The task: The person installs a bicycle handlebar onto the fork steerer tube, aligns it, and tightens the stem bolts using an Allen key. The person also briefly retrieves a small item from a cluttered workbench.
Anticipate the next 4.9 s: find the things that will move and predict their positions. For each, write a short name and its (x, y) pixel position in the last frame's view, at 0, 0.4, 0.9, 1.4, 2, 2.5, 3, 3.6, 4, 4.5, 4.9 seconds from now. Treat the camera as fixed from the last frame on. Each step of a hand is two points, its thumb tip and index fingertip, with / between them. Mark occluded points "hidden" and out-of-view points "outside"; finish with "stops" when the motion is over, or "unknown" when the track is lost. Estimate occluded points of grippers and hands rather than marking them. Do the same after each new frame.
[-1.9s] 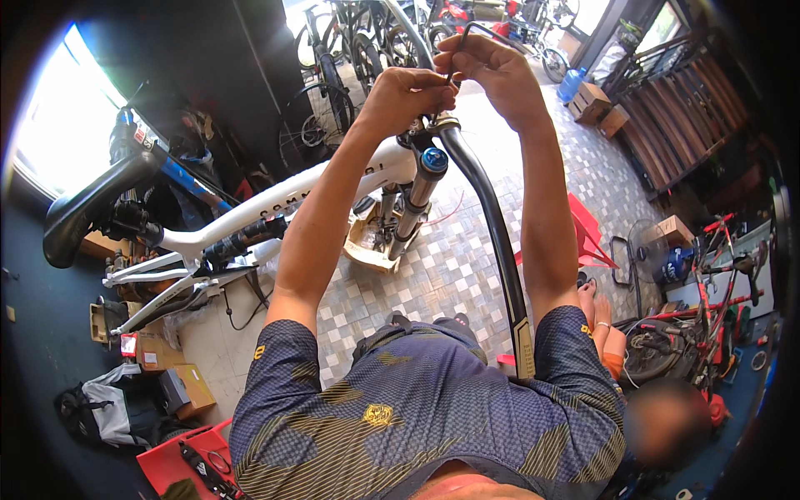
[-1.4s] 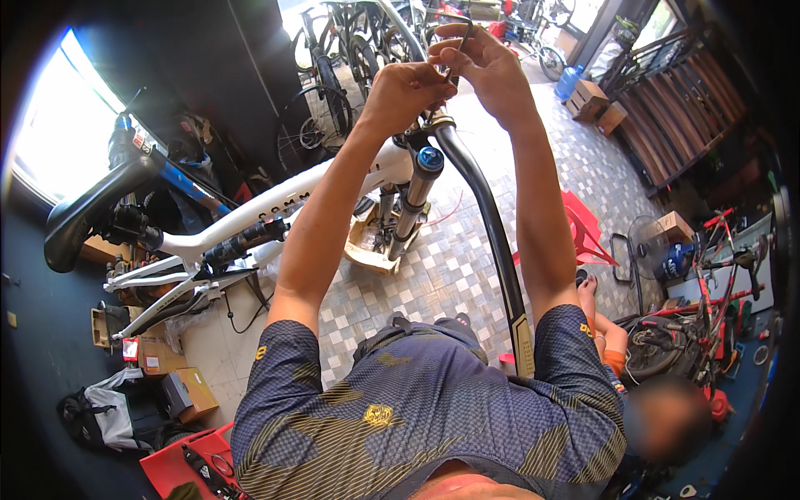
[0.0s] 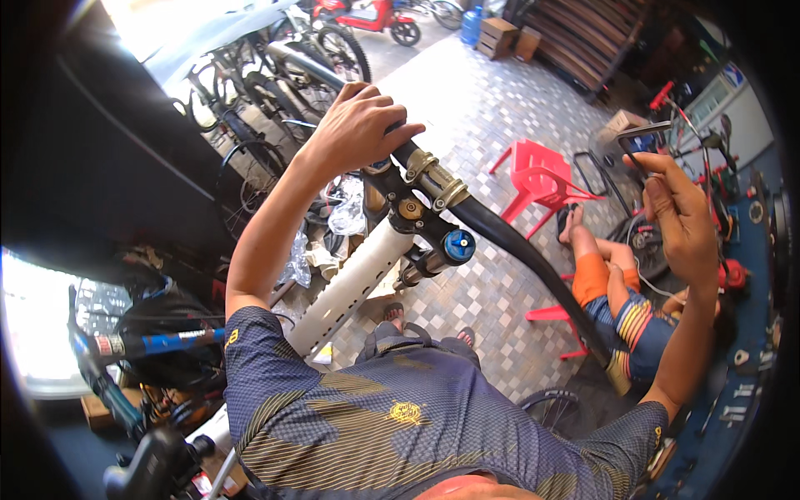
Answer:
L-shaped Allen key: (624, 144) (745, 177) (570, 173) (492, 227) (471, 231) (484, 223) (477, 225) (527, 115) (531, 107) (527, 110) (475, 117)
left hand: (418, 130)/(398, 122) (412, 158)/(416, 136) (414, 198)/(456, 152) (410, 185)/(450, 154) (408, 185)/(446, 153) (411, 184)/(442, 154) stops
right hand: (652, 180)/(637, 161) (718, 211)/(698, 156) (557, 198)/(542, 167) (455, 229)/(465, 211) (448, 247)/(454, 224) (441, 250)/(445, 236) (448, 227)/(456, 206) (538, 137)/(507, 125) (537, 131)/(504, 115) (522, 127)/(497, 113) (468, 123)/(465, 84)

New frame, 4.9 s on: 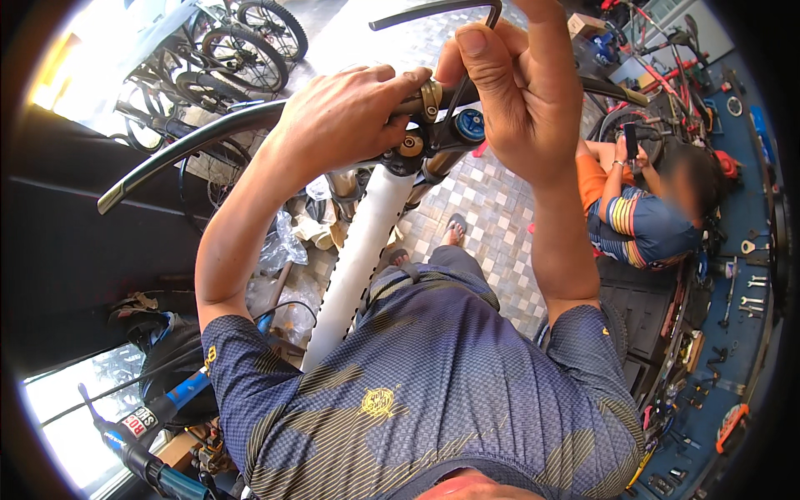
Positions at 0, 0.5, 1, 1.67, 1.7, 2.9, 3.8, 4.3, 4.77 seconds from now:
L-shaped Allen key: (490, 18) (459, 38) (470, 71) (456, 88) (454, 88) (490, 200) (572, 74) (484, 38) (468, 25)
left hand: (397, 117)/(421, 74) (397, 117)/(418, 79) (400, 122)/(395, 108) (407, 124)/(435, 84) (407, 124)/(425, 89) (398, 128)/(437, 74) (409, 117)/(439, 68) (458, 86)/(460, 67) (468, 81)/(441, 68)
right hand: (487, 24)/outside (432, 30)/outside (377, 28)/(461, 62) (594, 100)/(541, 78) (610, 73)/(549, 72) (451, 186)/(438, 139) unknown

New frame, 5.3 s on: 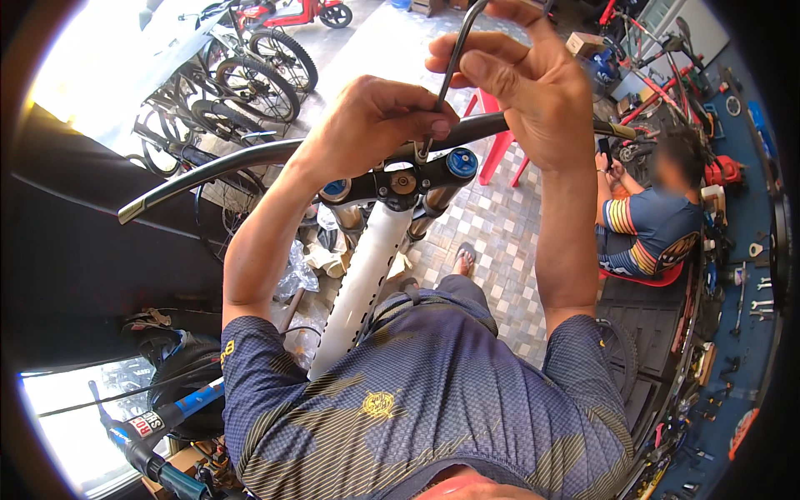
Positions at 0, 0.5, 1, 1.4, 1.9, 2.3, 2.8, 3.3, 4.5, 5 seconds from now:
L-shaped Allen key: (460, 44) (470, 48) (463, 42) (441, 38) (388, 25) (387, 36) (371, 39) (405, 38) (414, 71) (386, 51)
black handlebar with gold stem: (405, 140) (405, 140) (405, 140) (405, 140) (405, 140) (405, 140) (405, 140) (405, 140) (385, 146) (385, 147)
left hand: (440, 125)/(448, 121) (448, 125)/(452, 100) (443, 125)/(458, 97) (439, 119)/(443, 107) (393, 115)/(393, 95) (387, 118)/(395, 105) (382, 119)/(393, 107) (399, 134)/(401, 120) (398, 177)/(402, 160) (405, 192)/(407, 177)
right hand: (473, 35)/(460, 9) (434, 82)/(451, 79) (436, 73)/(443, 61) (431, 74)/(417, 48) (377, 60)/(361, 46) (372, 71)/(365, 58) (362, 64)/(349, 55) outside (428, 42)/(392, 28) (367, 69)/(299, 95)

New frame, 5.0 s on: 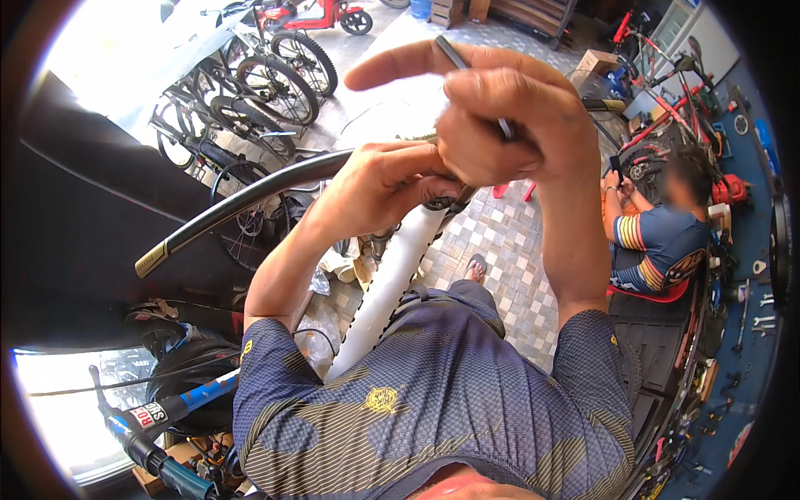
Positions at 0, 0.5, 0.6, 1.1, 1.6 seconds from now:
L-shaped Allen key: (452, 56) (446, 104) (446, 90) (442, 37) (431, 42)
left hand: (449, 191)/(452, 177) (456, 175)/(424, 161) (454, 174)/(417, 159) (439, 123)/(417, 123) (434, 127)/(432, 120)
right hand: (462, 68)/(376, 83) (480, 127)/(455, 110) (483, 110)/(447, 53) (447, 60)/(426, 42) (421, 76)/(404, 63)

